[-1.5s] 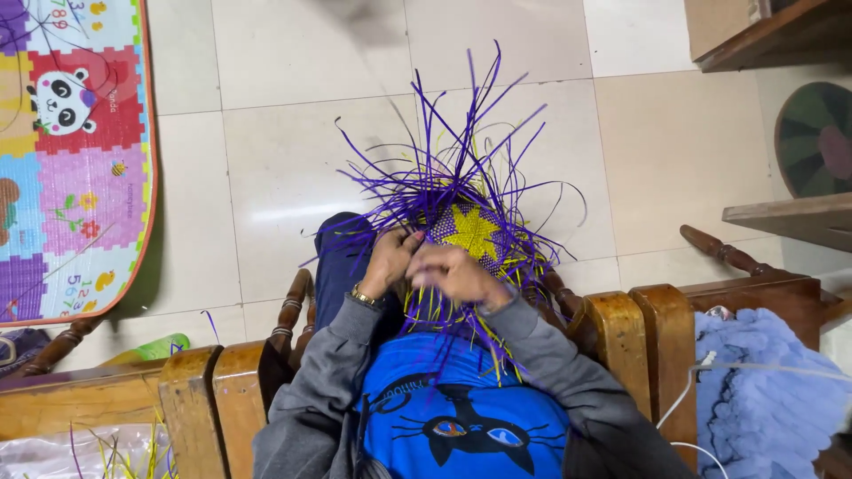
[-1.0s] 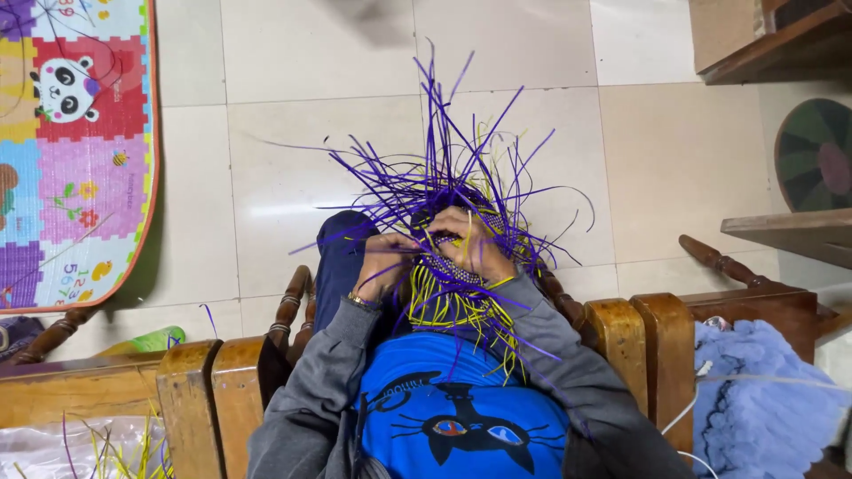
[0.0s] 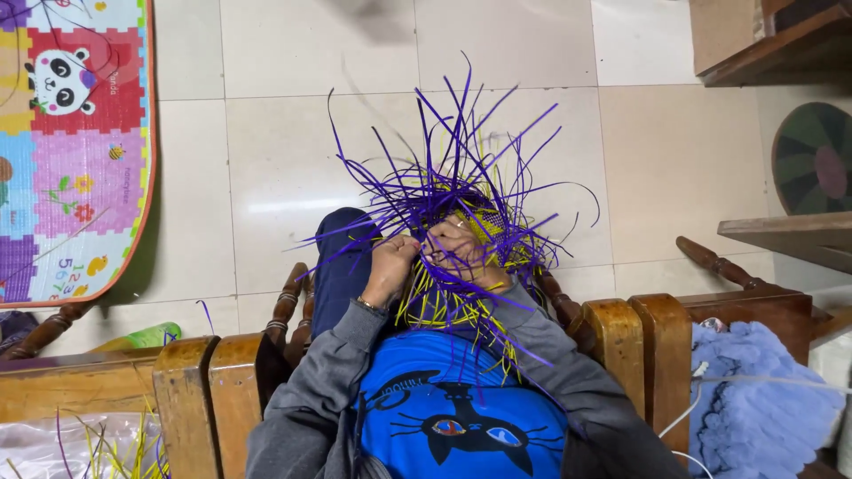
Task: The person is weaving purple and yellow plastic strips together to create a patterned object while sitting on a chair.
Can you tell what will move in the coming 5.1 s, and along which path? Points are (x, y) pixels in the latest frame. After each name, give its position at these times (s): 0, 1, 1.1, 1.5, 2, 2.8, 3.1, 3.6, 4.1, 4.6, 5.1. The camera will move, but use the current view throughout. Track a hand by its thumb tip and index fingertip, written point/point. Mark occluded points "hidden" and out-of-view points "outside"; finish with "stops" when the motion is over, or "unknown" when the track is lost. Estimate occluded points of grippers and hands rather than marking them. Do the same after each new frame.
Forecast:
left hand: (419, 244)/(423, 246) (418, 247)/(419, 245) (419, 249)/(422, 248) (416, 245)/(422, 246) (422, 248)/(426, 245) (424, 249)/(426, 249) (420, 245)/(424, 243) (425, 241)/(428, 241) (430, 238)/(434, 244) stops
right hand: (426, 262)/(429, 256) (425, 248)/(423, 246) (424, 248)/(420, 241) (424, 257)/(421, 254) (427, 245)/(431, 242) (427, 239)/(429, 238) (422, 245)/(423, 244) (432, 234)/(425, 227) (440, 239)/(440, 240) (434, 239)/(440, 244) (436, 226)/(437, 229)

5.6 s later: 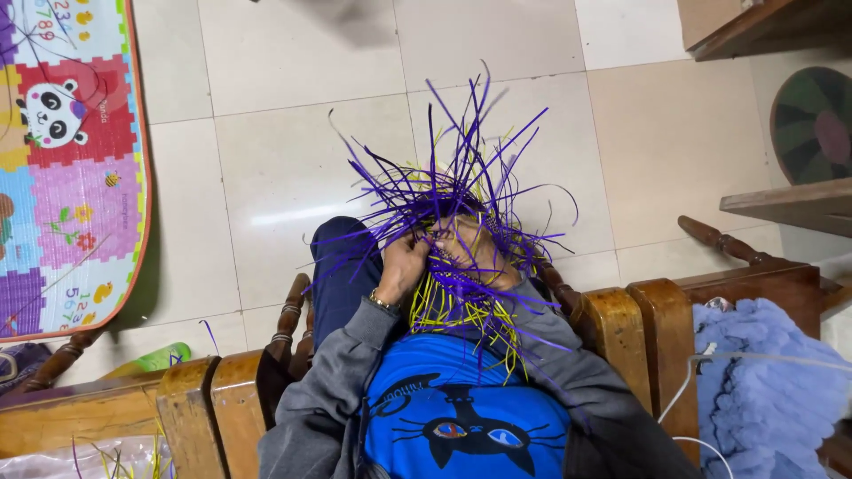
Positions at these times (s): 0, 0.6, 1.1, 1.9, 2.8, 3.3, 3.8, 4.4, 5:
left hand: (431, 236)/(436, 239) (427, 234)/(431, 243) (428, 211)/(424, 220) (425, 257)/(423, 274) (418, 251)/(418, 260) (418, 249)/(420, 254) (430, 253)/(426, 245) (432, 248)/(426, 244) (426, 241)/(424, 245)
right hand: (436, 238)/(439, 238) (432, 246)/(441, 248) (427, 281)/(419, 284) (423, 312)/(417, 307) (454, 182)/(445, 173) (421, 322)/(415, 314) (428, 322)/(421, 312) (434, 245)/(424, 237) (430, 264)/(425, 263)

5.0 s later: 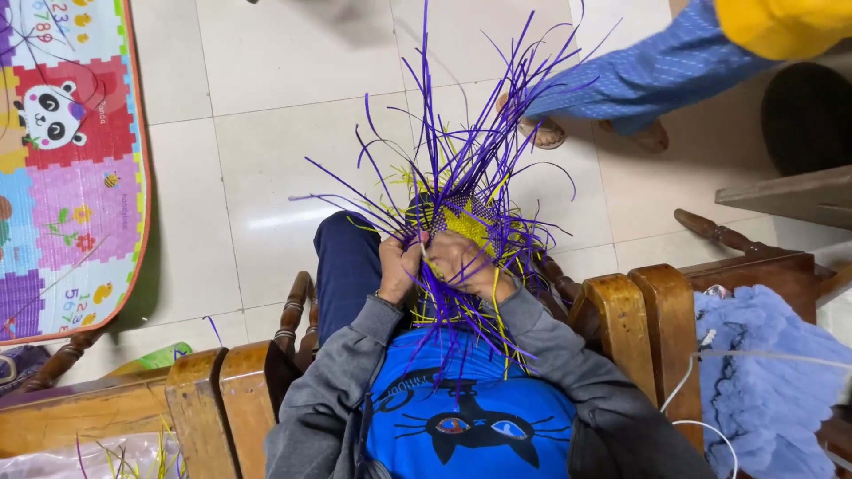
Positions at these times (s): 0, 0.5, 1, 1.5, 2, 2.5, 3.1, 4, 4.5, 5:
left hand: (427, 233)/(425, 238) (430, 239)/(427, 241) (432, 237)/(421, 240) (426, 239)/(428, 244) (419, 249)/(424, 241) (419, 229)/(428, 234) (430, 236)/(432, 239) (414, 256)/(412, 262) (413, 257)/(419, 259) (413, 249)/(422, 249)
right hand: (432, 255)/(427, 255) (430, 238)/(419, 225) (398, 300)/(395, 305) (437, 252)/(428, 237) (417, 228)/(417, 228) (433, 248)/(426, 249) (433, 237)/(430, 242) (441, 250)/(433, 243) (429, 249)/(414, 246) (411, 246)/(414, 245)

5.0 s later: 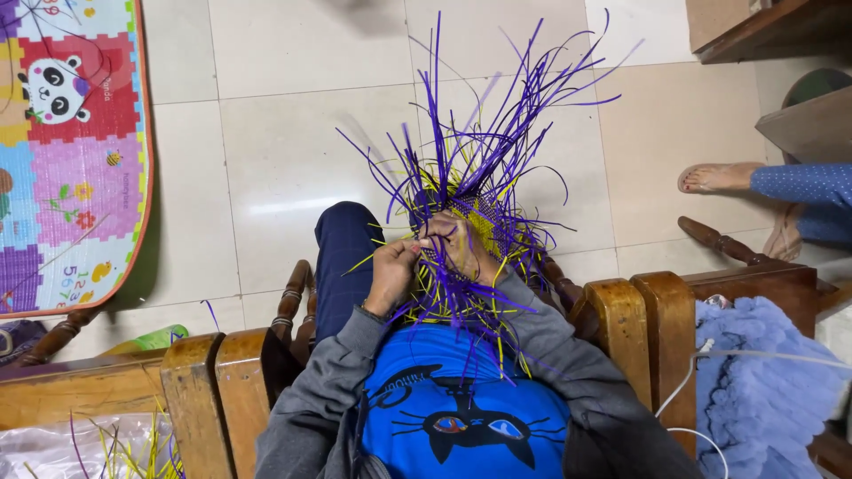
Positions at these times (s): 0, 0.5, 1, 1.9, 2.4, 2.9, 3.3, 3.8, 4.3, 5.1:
purple and yellow woven piece with star pattern: (463, 241) (463, 242) (463, 242) (463, 240) (463, 240) (464, 240) (464, 239) (467, 238) (470, 238) (432, 243)
left hand: (419, 242)/(427, 243) (423, 244)/(423, 247) (423, 242)/(428, 249) (430, 236)/(434, 237) (431, 237)/(435, 238) (431, 238)/(432, 238) (434, 235)/(436, 244) (436, 228)/(436, 248) (438, 239)/(436, 241) (392, 240)/(392, 247)
right hand: (417, 240)/(420, 238) (422, 241)/(422, 242) (431, 245)/(428, 246) (430, 232)/(430, 232) (439, 245)/(436, 245) (442, 228)/(431, 226) (442, 239)/(439, 245) (422, 275)/(435, 259) (431, 297)/(439, 272) (382, 263)/(385, 263)

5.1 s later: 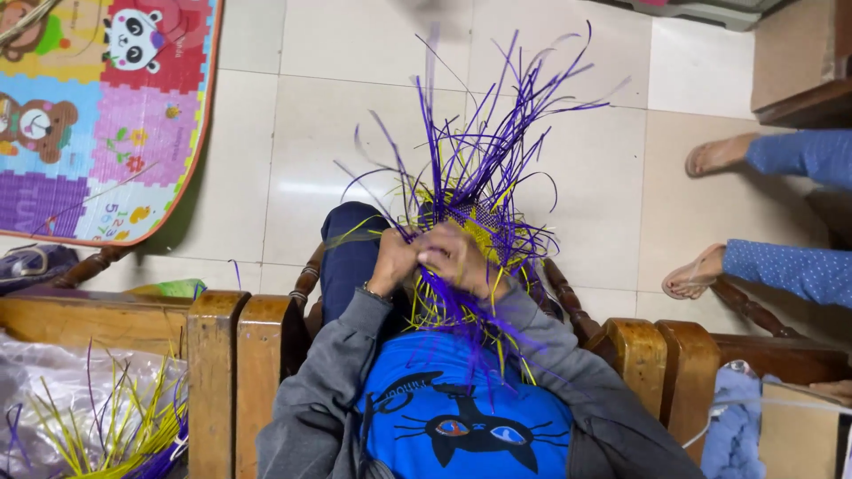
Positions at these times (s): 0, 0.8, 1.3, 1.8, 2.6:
purple and yellow woven piece with star pattern: (466, 243) (452, 246) (440, 243) (444, 240) (444, 237)
left hand: (426, 234)/(425, 241) (415, 251)/(421, 248) (408, 242)/(413, 248) (414, 237)/(417, 241) (365, 221)/(365, 227)
right hand: (416, 253)/(419, 253) (422, 234)/(420, 240) (420, 252)/(412, 249) (423, 235)/(415, 235) (425, 277)/(422, 287)

